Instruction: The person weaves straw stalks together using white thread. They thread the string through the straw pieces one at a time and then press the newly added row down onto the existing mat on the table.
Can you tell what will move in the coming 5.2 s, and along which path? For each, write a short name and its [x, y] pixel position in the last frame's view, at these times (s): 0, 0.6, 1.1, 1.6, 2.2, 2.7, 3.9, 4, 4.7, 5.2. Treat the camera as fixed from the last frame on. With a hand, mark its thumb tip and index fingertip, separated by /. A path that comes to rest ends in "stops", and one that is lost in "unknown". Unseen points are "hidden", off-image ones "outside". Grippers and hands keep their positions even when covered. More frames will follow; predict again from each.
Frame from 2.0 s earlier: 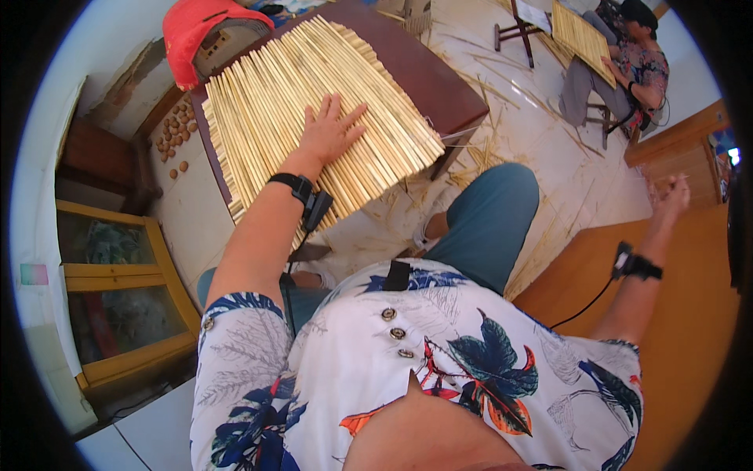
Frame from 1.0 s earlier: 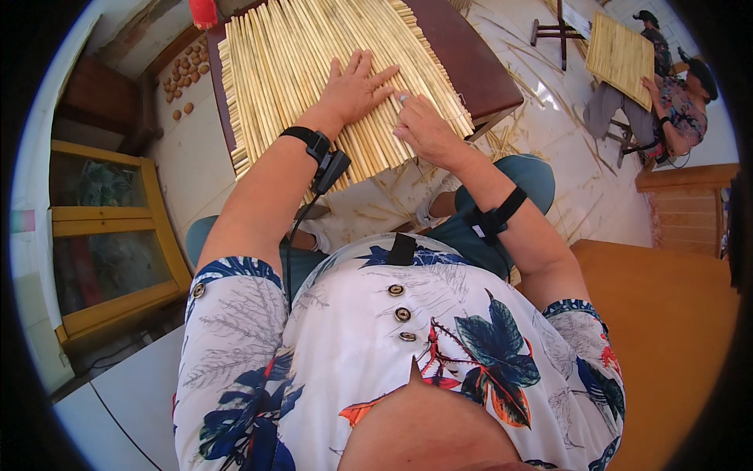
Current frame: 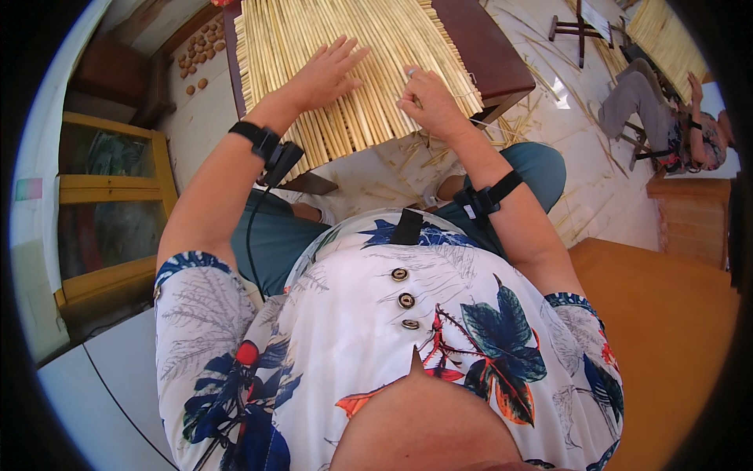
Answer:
white thread: [476, 121] hidden hidden [458, 144] hidden hidden hidden hidden [468, 96] [470, 96]
left hand: [358, 83]/[366, 47] [353, 152]/[371, 105] [349, 147]/[371, 106] [351, 148]/[370, 108] [345, 149]/[369, 106] [348, 150]/[371, 107] [399, 100]/[415, 69] [401, 97]/[418, 68] [416, 96]/[433, 77] unknown
right hand: [402, 102]/[413, 100] [404, 100]/[415, 99] [401, 107]/[408, 103] [378, 149]/[384, 130] [400, 132]/[409, 117] [402, 134]/[407, 121] [437, 132]/[446, 127] [437, 132]/[445, 128] [473, 116]/[477, 117] [484, 104]/[485, 103]

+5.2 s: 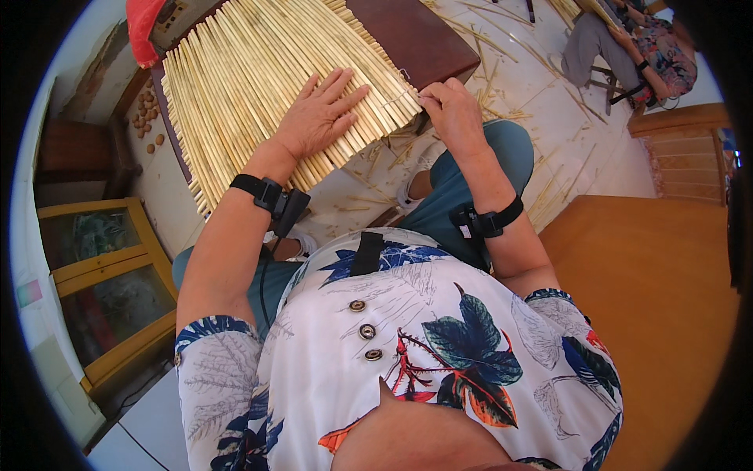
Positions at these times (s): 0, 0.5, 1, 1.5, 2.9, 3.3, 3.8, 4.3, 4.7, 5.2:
white thread: [407, 94] [403, 99] [397, 101] [394, 103] [399, 95] stops
right hand: [425, 99]/[426, 97] [419, 102]/[423, 102] [408, 107]/[412, 108] [406, 112]/[409, 111] [375, 136]/[372, 141] [374, 135]/[371, 139] stops

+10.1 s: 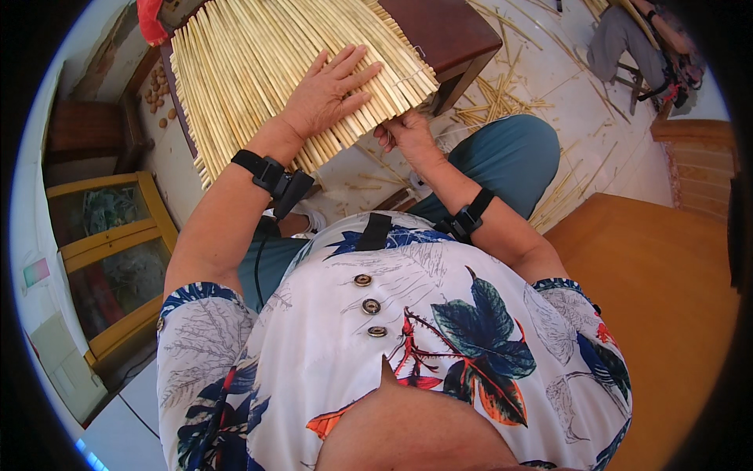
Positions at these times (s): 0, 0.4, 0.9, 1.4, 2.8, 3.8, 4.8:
right hand: [383, 117]/[378, 118] [383, 116]/[378, 117] [383, 115]/[377, 114] [381, 115]/[375, 114] [381, 119]/[373, 117] [379, 120]/[371, 114] [433, 113]/[432, 104]

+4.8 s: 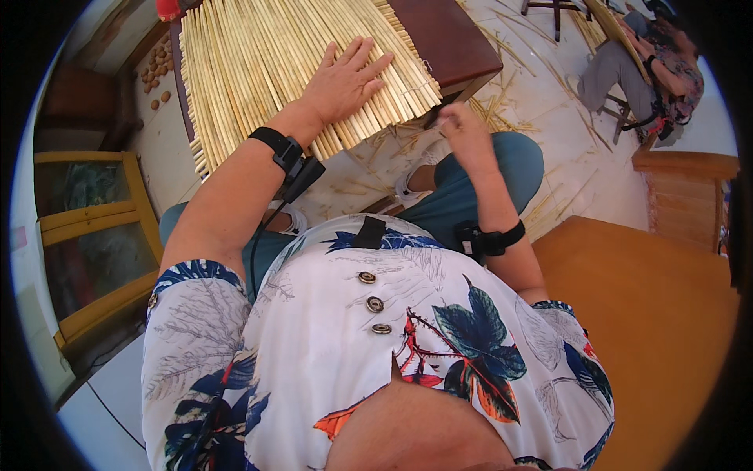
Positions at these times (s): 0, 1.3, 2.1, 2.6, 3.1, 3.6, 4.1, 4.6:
white thread: [418, 87] [432, 68] stops
left hand: [379, 80]/[391, 53] [386, 86]/[397, 58] [384, 87]/[394, 58] [376, 84]/[393, 56] [378, 89]/[391, 59] [376, 90]/[389, 59] [345, 1]/outside outside
right hand: [434, 123]/[434, 115] [390, 111]/[395, 107] [387, 106]/[389, 102] [383, 104]/[387, 101] [380, 108]/[385, 105] [378, 109]/[385, 107] [377, 116]/[384, 112] [379, 120]/[386, 117]

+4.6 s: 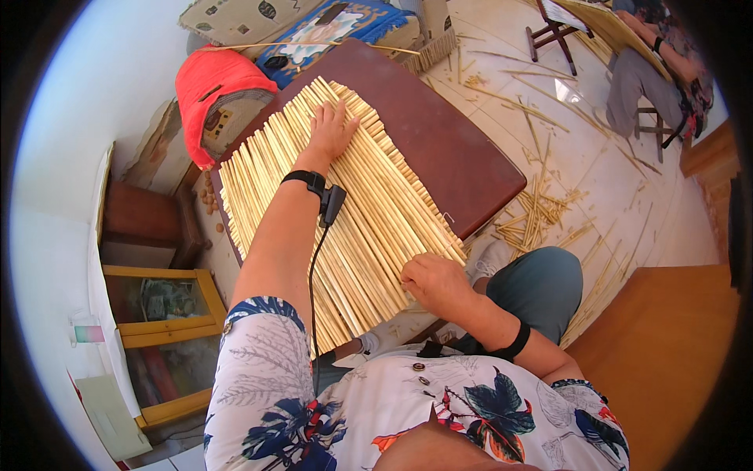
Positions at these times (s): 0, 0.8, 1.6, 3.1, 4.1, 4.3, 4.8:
left hand: [357, 120]/[340, 99] [359, 121]/[343, 101] [356, 121]/[344, 101] [358, 113]/[351, 99] [324, 196]/[315, 167] [363, 269]/[347, 230] [376, 274]/[369, 242]
right hand: [407, 282]/[413, 279] [407, 284]/[410, 282] [405, 284]/[409, 283] [388, 252]/[371, 228] [385, 252]/[362, 230] unknown

